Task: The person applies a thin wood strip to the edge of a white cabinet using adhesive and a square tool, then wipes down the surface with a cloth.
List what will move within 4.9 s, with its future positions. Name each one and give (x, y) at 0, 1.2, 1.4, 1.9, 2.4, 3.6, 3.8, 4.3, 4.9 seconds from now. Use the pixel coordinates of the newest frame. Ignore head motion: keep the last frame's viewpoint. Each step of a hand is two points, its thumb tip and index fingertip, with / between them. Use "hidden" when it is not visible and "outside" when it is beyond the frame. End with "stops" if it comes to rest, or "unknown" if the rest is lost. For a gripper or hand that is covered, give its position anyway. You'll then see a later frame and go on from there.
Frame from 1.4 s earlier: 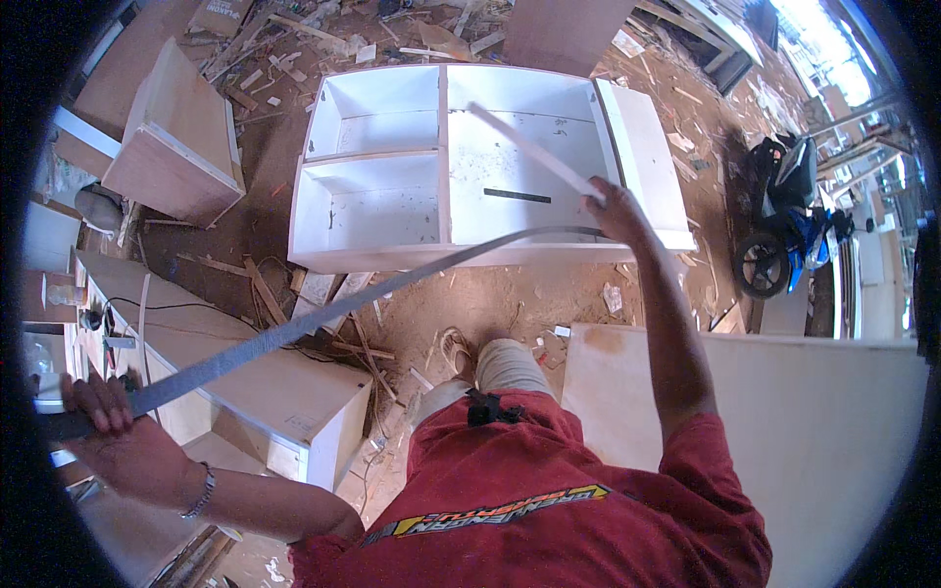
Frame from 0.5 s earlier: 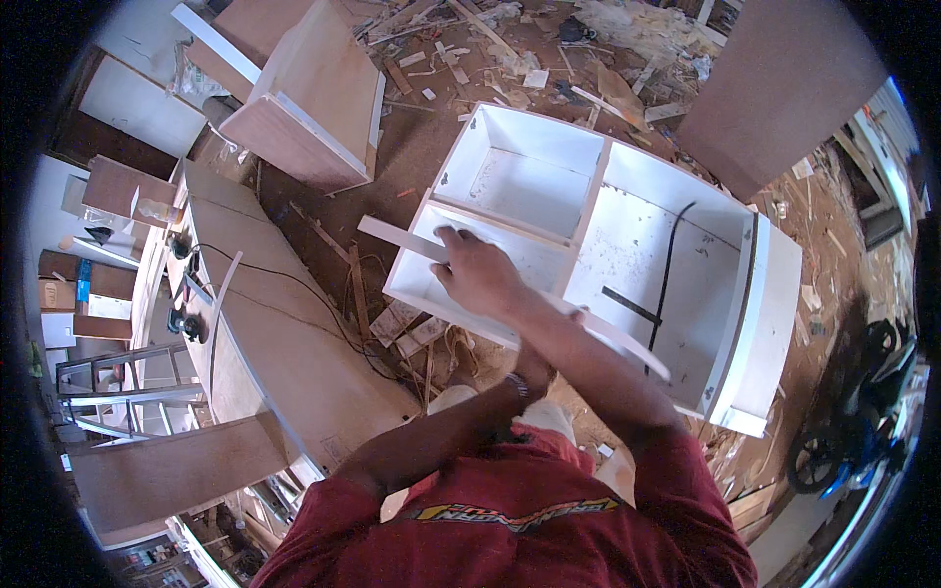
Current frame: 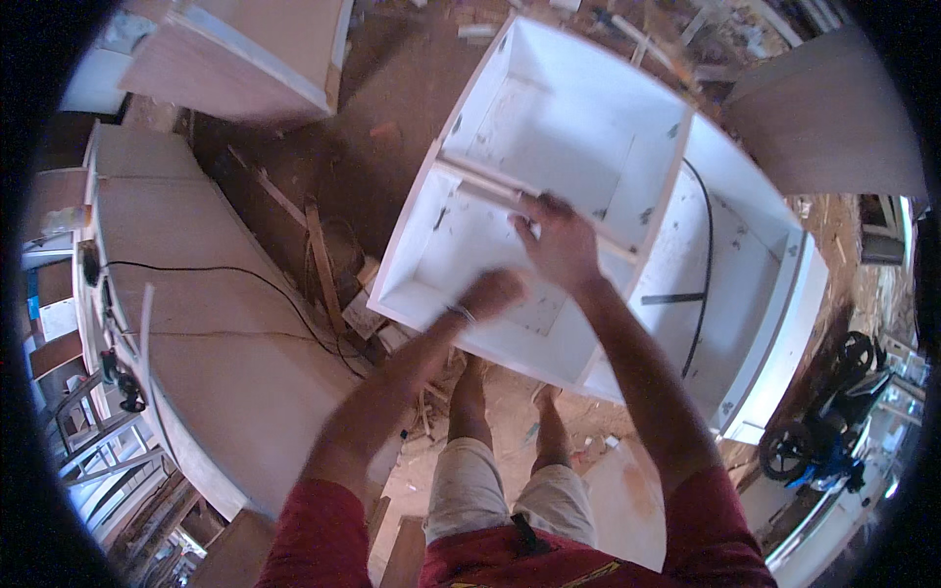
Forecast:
long thin edge-banding strip: (635, 259) (556, 221) (553, 221) (557, 220) (561, 227) (581, 227) (590, 238) (594, 237) (615, 245)
left hand: (528, 293)/(530, 286) (418, 163)/(419, 162) (418, 163)/(419, 162) (420, 164)/(421, 156) (442, 173)/(440, 164) (435, 171)/(437, 161) (471, 189)/(479, 177) (484, 193)/(493, 187) (550, 220)/(554, 213)
right hand: (514, 221)/(521, 200) (455, 177)/(463, 165) (454, 176)/(462, 167) (453, 179)/(459, 167) (453, 178)/(451, 170) (531, 210)/(534, 199) (527, 211)/(531, 200) (527, 212)/(534, 197) (632, 262)/(632, 250)

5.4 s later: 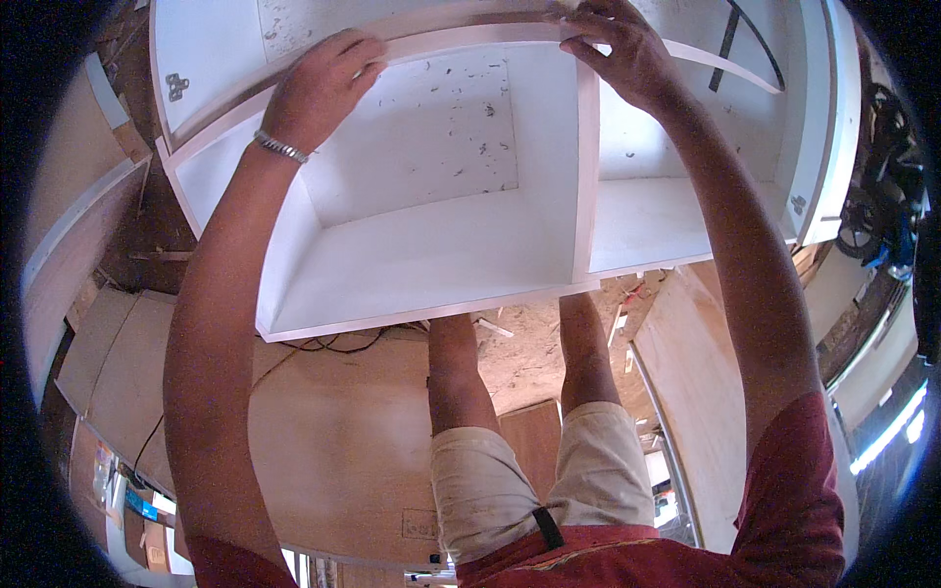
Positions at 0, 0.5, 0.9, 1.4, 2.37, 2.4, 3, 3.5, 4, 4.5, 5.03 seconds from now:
long thin edge-banding strip: (522, 32) (566, 29) (558, 31) (554, 36) (619, 39) (627, 40) (780, 122) (893, 302) (831, 481) (675, 578) outside
left hand: (382, 63)/(383, 46) (536, 42)/(545, 26) (517, 46)/(529, 34) (540, 51)/(558, 31) (587, 35)/(589, 31) (592, 37)/(595, 32) (715, 294)/(696, 255) (718, 531)/(705, 517) (561, 498)/(549, 489) (521, 504)/(524, 498) (528, 577)/(523, 573)
right hand: (569, 41)/(574, 18) (592, 37)/(598, 30) (578, 57)/(572, 19) (580, 92)/(569, 32) (604, 37)/(593, 44) (612, 40)/(601, 44) (608, 373)/(602, 368) (820, 341)/(805, 340) unknown

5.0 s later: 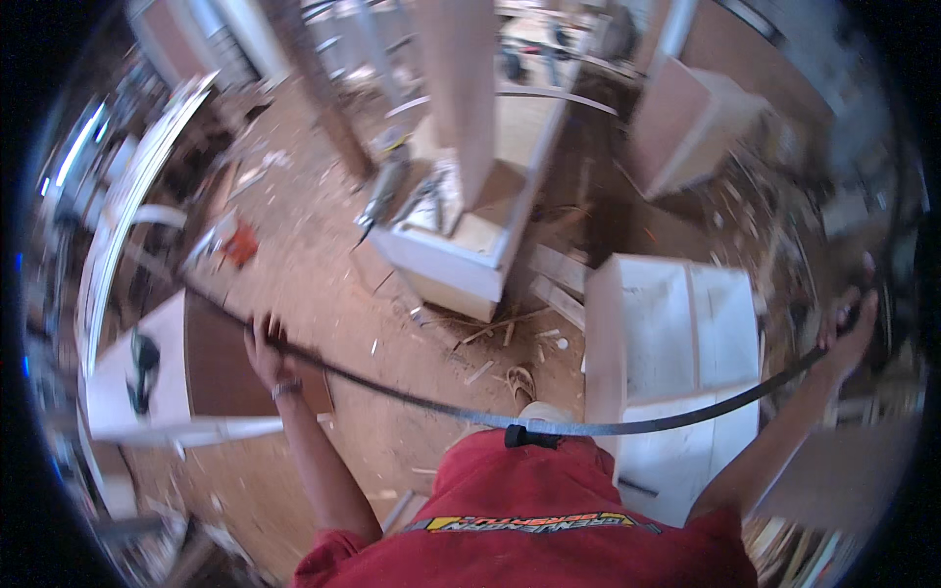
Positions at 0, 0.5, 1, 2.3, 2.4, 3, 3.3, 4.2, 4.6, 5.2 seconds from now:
long thin edge-banding strip: (566, 428) (338, 426) (212, 402) hidden hidden hidden hidden hidden hidden hidden
metal try square with red and black handle: hidden hidden hidden hidden hidden (553, 65) (553, 65) (553, 65) (553, 65) (615, 63)
left hand: (260, 321)/(253, 313) (155, 389)/(163, 369) (148, 560)/(150, 555) (297, 254)/(302, 245) (364, 263)/(372, 253) (566, 248)/(567, 244) (530, 210)/(528, 208) (544, 165)/(535, 164) (560, 80)/(543, 75) (638, 72)/(628, 72)
right hand: (873, 298)/(852, 290) (348, 148)/(340, 128) (136, 156)/(142, 150) (482, 431)/(484, 432) (501, 437)/(503, 437) (584, 396)/(581, 396) (609, 415)/(608, 413) (644, 308)/(641, 310) (684, 189)/(681, 191) (632, 61)/(626, 63)

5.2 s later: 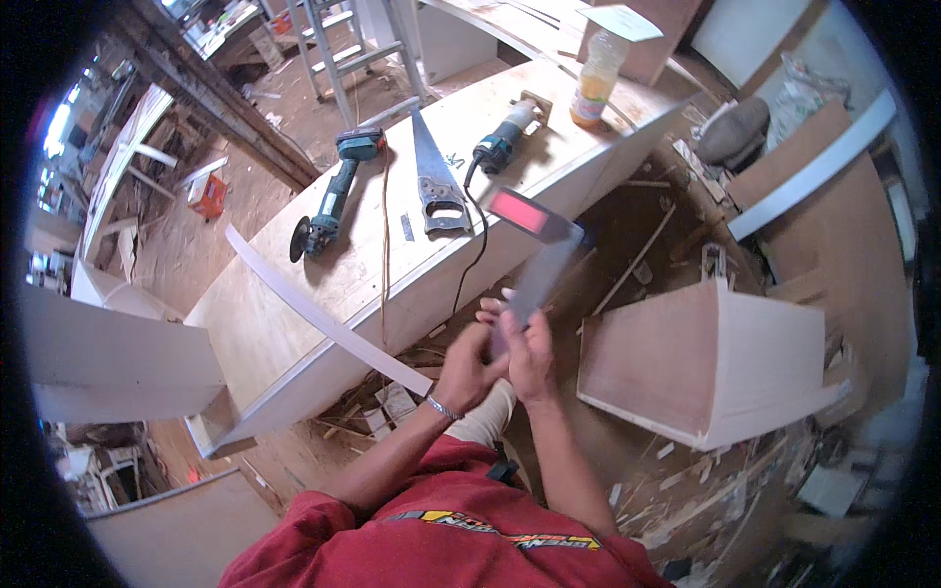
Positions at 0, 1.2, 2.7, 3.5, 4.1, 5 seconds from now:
metal try square with red and black handle: (541, 265) (624, 331) (526, 475) (502, 490) (503, 491) (555, 527)
small flat metal blade: (407, 226) (490, 525) (483, 547) (484, 547) (483, 547) (493, 549)
left hand: (511, 351)/(493, 335) (504, 489)/(497, 482) (477, 529)/(474, 526) (478, 530)/(476, 528) (477, 529)/(476, 528) (498, 532)/(502, 525)
right hand: (516, 320)/(519, 304) (605, 352)/(603, 353) (530, 533)/(525, 523) (521, 534)/(516, 527) (521, 538)/(516, 529) (567, 541)/(556, 533)

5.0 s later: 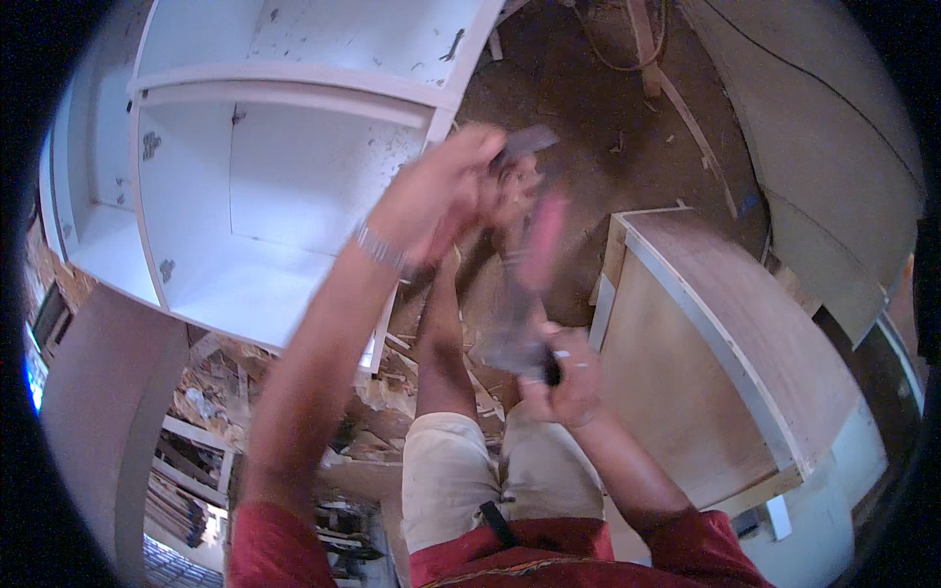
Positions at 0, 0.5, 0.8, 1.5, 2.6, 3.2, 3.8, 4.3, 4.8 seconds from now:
metal try square with red and black handle: (522, 301) (417, 414) (447, 433) (464, 475) (470, 158) (390, 300) (138, 258) (98, 144) (93, 143)
small flat metal blade: (526, 143) (344, 300) (369, 321) (371, 375) (231, 405) (99, 139) (146, 68) (149, 66) (141, 72)
left hand: (495, 143)/(514, 149) (340, 338)/(369, 317) (367, 361)/(396, 339) (375, 406)/(400, 388) (235, 417)/(236, 410) (96, 156)/(99, 144) (135, 71)/(139, 63) (137, 66)/(143, 61) (132, 71)/(135, 70)
right hand: (524, 362)/(538, 324) (436, 136)/(452, 152) (452, 138)/(458, 155) (459, 76)/(470, 107) (458, 205)/(467, 207) (360, 332)/(369, 332) (139, 303)/(147, 291) (99, 167)/(111, 165) (95, 169)/(107, 166)

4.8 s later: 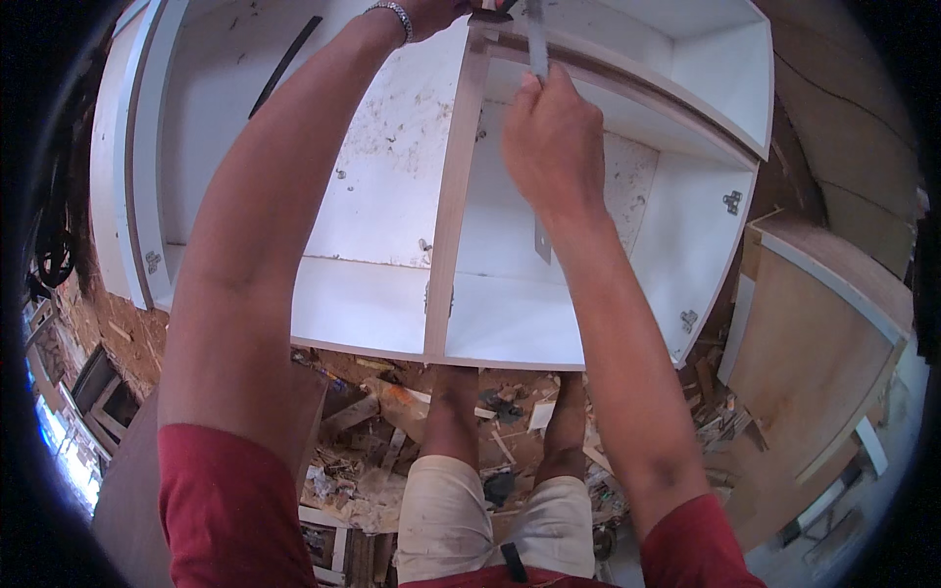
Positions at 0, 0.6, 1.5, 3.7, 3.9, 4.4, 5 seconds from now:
metal try square with red and black handle: (537, 44) (710, 120) (750, 248) (673, 430) (780, 431) (867, 376) hidden
small flat metal blade: (490, 16) (502, 10) (690, 267) hidden hidden (846, 401) hidden
left hand: (470, 6)/(472, 8) (489, 5)/outside (496, 29)/(487, 52) (548, 432)/(549, 432) (745, 464)/(735, 456) (843, 399)/(838, 398) unknown
right hand: (529, 84)/(536, 96) (660, 129)/(651, 142) (708, 254)/(719, 242) (664, 468)/(658, 452) (761, 464)/(760, 452) (858, 402)/(852, 389) unknown

